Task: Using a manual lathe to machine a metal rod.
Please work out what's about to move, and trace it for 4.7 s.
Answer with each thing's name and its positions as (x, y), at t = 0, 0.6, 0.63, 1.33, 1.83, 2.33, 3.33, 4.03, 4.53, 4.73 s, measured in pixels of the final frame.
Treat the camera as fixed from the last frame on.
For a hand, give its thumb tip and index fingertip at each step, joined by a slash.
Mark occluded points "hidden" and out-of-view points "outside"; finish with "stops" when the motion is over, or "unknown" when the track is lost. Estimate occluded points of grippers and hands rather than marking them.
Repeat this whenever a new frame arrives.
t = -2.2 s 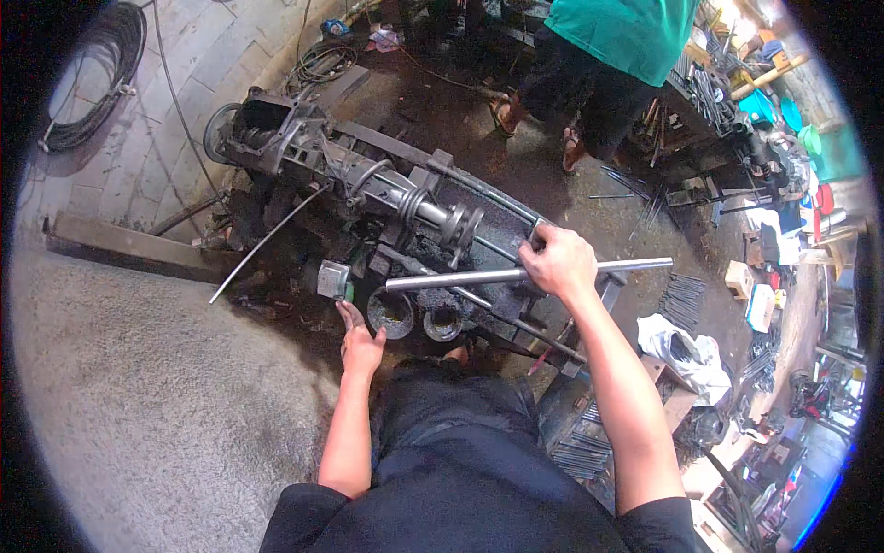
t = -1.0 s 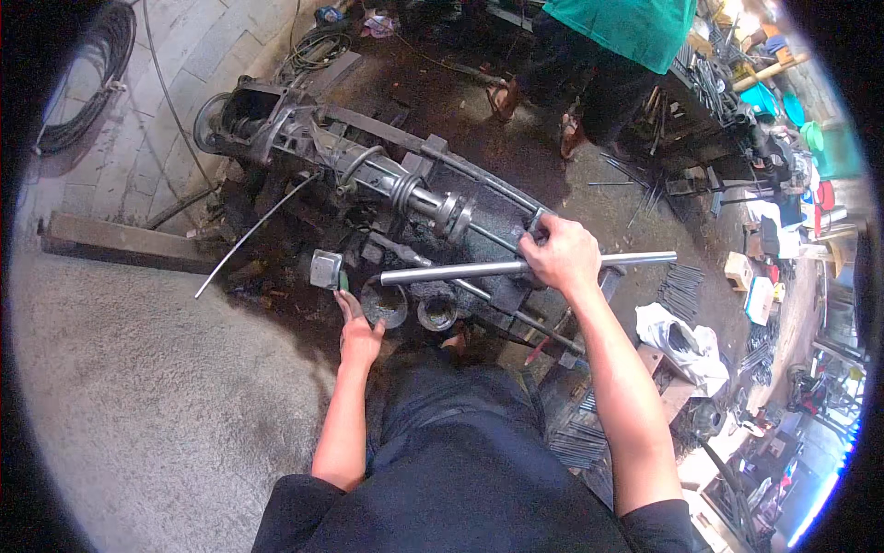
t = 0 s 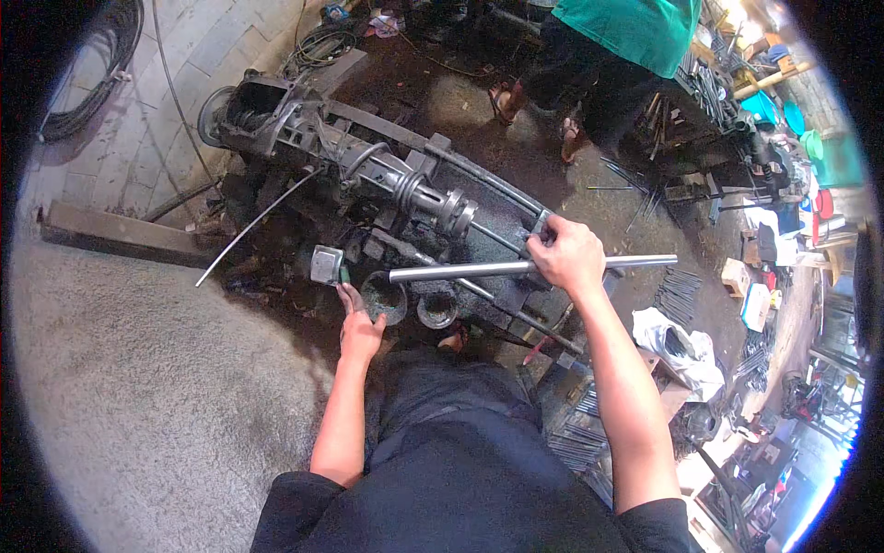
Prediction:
long steel T-handle bar: (535, 265) (536, 266) (537, 266) (539, 267) (541, 265) (546, 267) (553, 272) stops
left hand: (382, 315)/(342, 280) (384, 316)/(340, 282) (384, 316)/(340, 282) (381, 314)/(340, 280) (385, 317)/(340, 282) (384, 322)/(344, 284) (379, 326)/(350, 277) (378, 323)/(351, 275) (362, 300)/(348, 280) (347, 288)/(343, 284)
right hand: (533, 238)/(550, 234) (537, 241)/(552, 240) (537, 241)/(552, 240) (535, 245)/(552, 239) (541, 247)/(557, 240) (546, 248)/(558, 242) (560, 242)/(572, 234) (566, 244)/(576, 240) stops

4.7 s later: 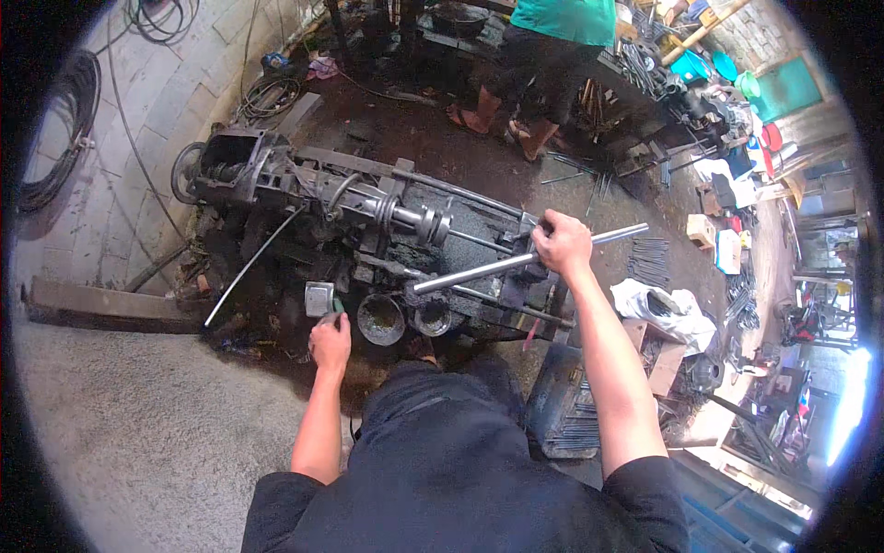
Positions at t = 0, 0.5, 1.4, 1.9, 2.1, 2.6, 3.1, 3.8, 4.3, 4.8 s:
long steel T-handle bar: (535, 257) (534, 256) (574, 277) stops
sliding metal vise carriage: (528, 259) (524, 263) (557, 279) stops
thin metal rod: (497, 247) (497, 248) (540, 266) stops
green switch lever: (338, 308) (338, 314) (346, 325) stops
left hand: (345, 316)/(340, 314) (345, 321)/(336, 324) (457, 374)/(445, 370) (504, 334)/(501, 325) (501, 332)/(495, 330) (480, 260)/(478, 259) (489, 256)/(485, 255) stops
right hand: (536, 231)/(546, 226) (537, 266)/(550, 246) (590, 281)/(599, 264) stops

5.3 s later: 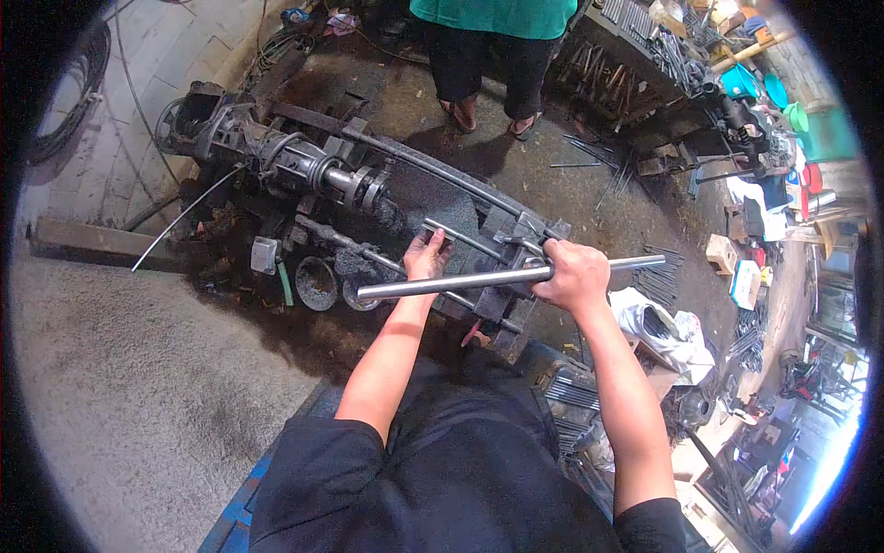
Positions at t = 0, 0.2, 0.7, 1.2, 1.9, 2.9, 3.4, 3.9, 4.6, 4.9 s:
long steel T-handle bar: (515, 275) (516, 275) (513, 267) (518, 258) (531, 264) (527, 234) (517, 265) (527, 256) stops
thin metal rod: (488, 250) (489, 250) (489, 251) (495, 254) (495, 254) (483, 253) (553, 325) (646, 332) (637, 310) (585, 299)
small wooden-handled brush: (432, 236) (433, 236) (448, 321) hidden hidden hidden hidden hidden hidden hidden
left hand: (438, 231)/(435, 228) (438, 231)/(435, 227) (462, 316)/(455, 315) (479, 345)/(472, 321) (507, 371)/(480, 385) (534, 302)/(507, 324) (577, 243)/(548, 222) (624, 369)/(619, 353) (577, 330)/(573, 316) (466, 283)/(459, 280)
right hand: (541, 275)/(554, 259) (541, 275)/(554, 258) (538, 270)/(551, 256) (610, 250)/(648, 238) (574, 163)/(566, 174) (543, 296)/(541, 286) (587, 362)/(581, 372) (627, 394)/(616, 394) (616, 312)/(612, 304) (581, 296)/(576, 292)

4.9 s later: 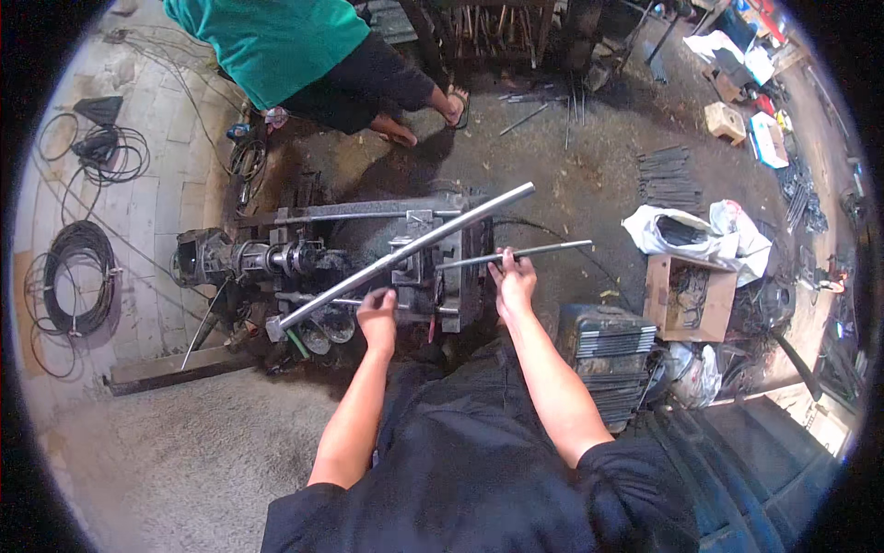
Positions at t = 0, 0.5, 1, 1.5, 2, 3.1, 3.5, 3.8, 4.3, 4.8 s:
long steel T-handle bar: (410, 249) (410, 249) (410, 249) (396, 267) (348, 285) (395, 266) (389, 257) (384, 253) (372, 268) (362, 282)
thin metal rod: (514, 253) (489, 263) (409, 262) (421, 256) (421, 255) (404, 263) stops
left hand: (392, 292)/(390, 291) (391, 273)/(395, 270) (362, 264)/(365, 262) (366, 255)/(369, 257) (369, 246)/(371, 251) (399, 360)/(387, 352) (339, 325)/(336, 320) (313, 274)/(313, 271) (320, 288)/(316, 278) (430, 326)/(432, 307)
right hand: (509, 252)/(506, 251) (465, 259)/(464, 258) (469, 260)/(475, 243) (417, 360)/(430, 349) (373, 389)/(386, 369) (419, 158)/(414, 154) (462, 171)/(466, 167) (500, 215)/(508, 205) (486, 245)/(491, 210) (441, 348)/(450, 344)

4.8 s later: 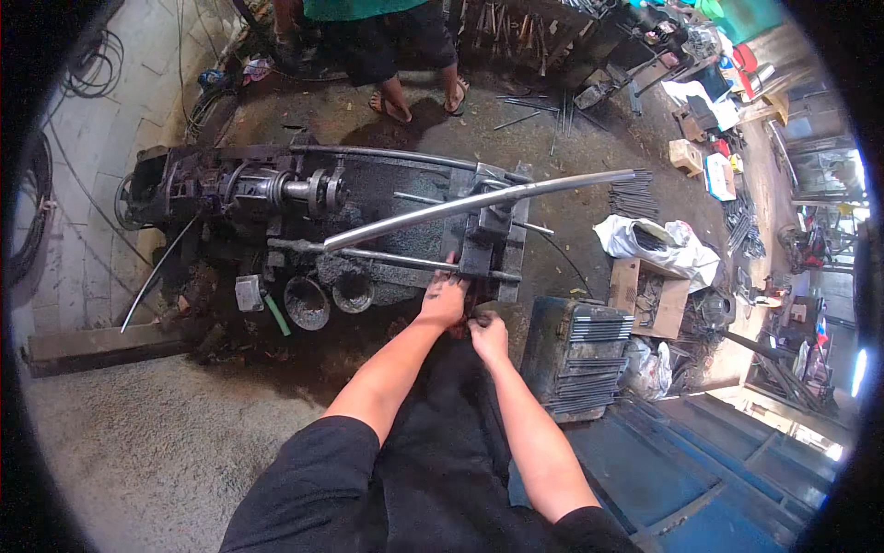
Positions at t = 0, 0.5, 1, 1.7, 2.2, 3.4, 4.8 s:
pink toothbrush: (479, 298) (480, 302) (468, 350) (427, 292) (431, 264) (434, 255) (430, 252)
left hand: (462, 294)/(465, 273) (440, 303)/(452, 291) (404, 213)/(410, 202) (413, 208)/(425, 196) (417, 200)/(423, 194) stops
right hand: (473, 319)/(479, 316) (477, 308)/(479, 308) (471, 366)/(463, 368) (426, 313)/(426, 311) (426, 281)/(425, 284) (434, 274)/(433, 274) (429, 279)/(429, 278)

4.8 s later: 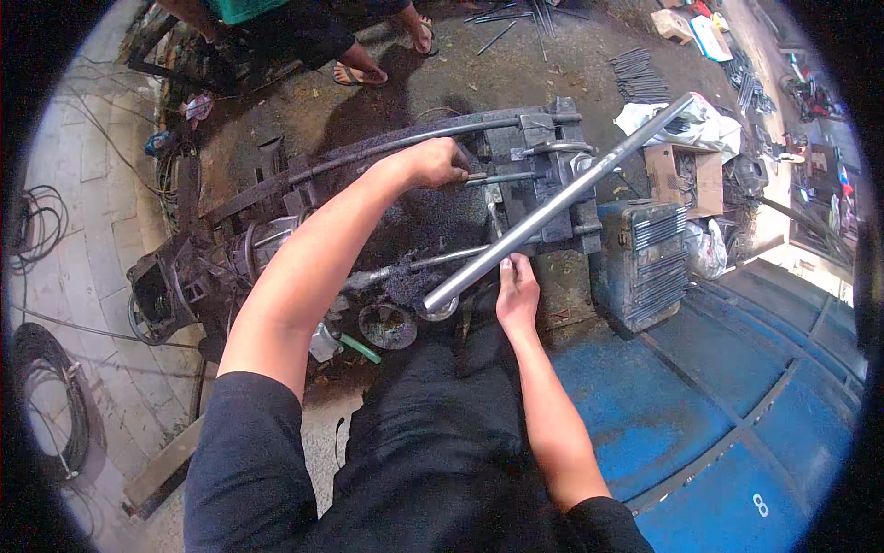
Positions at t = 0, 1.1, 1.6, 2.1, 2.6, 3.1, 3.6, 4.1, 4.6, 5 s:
pink toothbrush: (501, 235) (487, 213) (473, 228) (498, 221) (502, 224) (496, 233) (499, 223) (482, 222) (487, 219) (507, 212)
small wooden-handled brush: (472, 177) (441, 159) (448, 235) (468, 274) (466, 277) (463, 280) (465, 283) (458, 325) (466, 322) (474, 318)
left hand: (464, 179)/(462, 174) (435, 167)/(433, 159) (442, 242)/(441, 227) (464, 277)/(465, 270) (463, 285)/(465, 275) (457, 290)/(464, 275) (457, 290)/(460, 289) (471, 297)/(474, 296) (486, 297)/(485, 299) (487, 295)/(488, 298)
right hand: (508, 261)/(505, 257) (491, 235)/(489, 225) (488, 250)/(485, 235) (499, 247)/(496, 238) (509, 249)/(507, 242) (503, 257)/(505, 247) (507, 253)/(507, 236) (491, 243)/(492, 239) (500, 235)/(500, 234) (517, 226)/(520, 237)

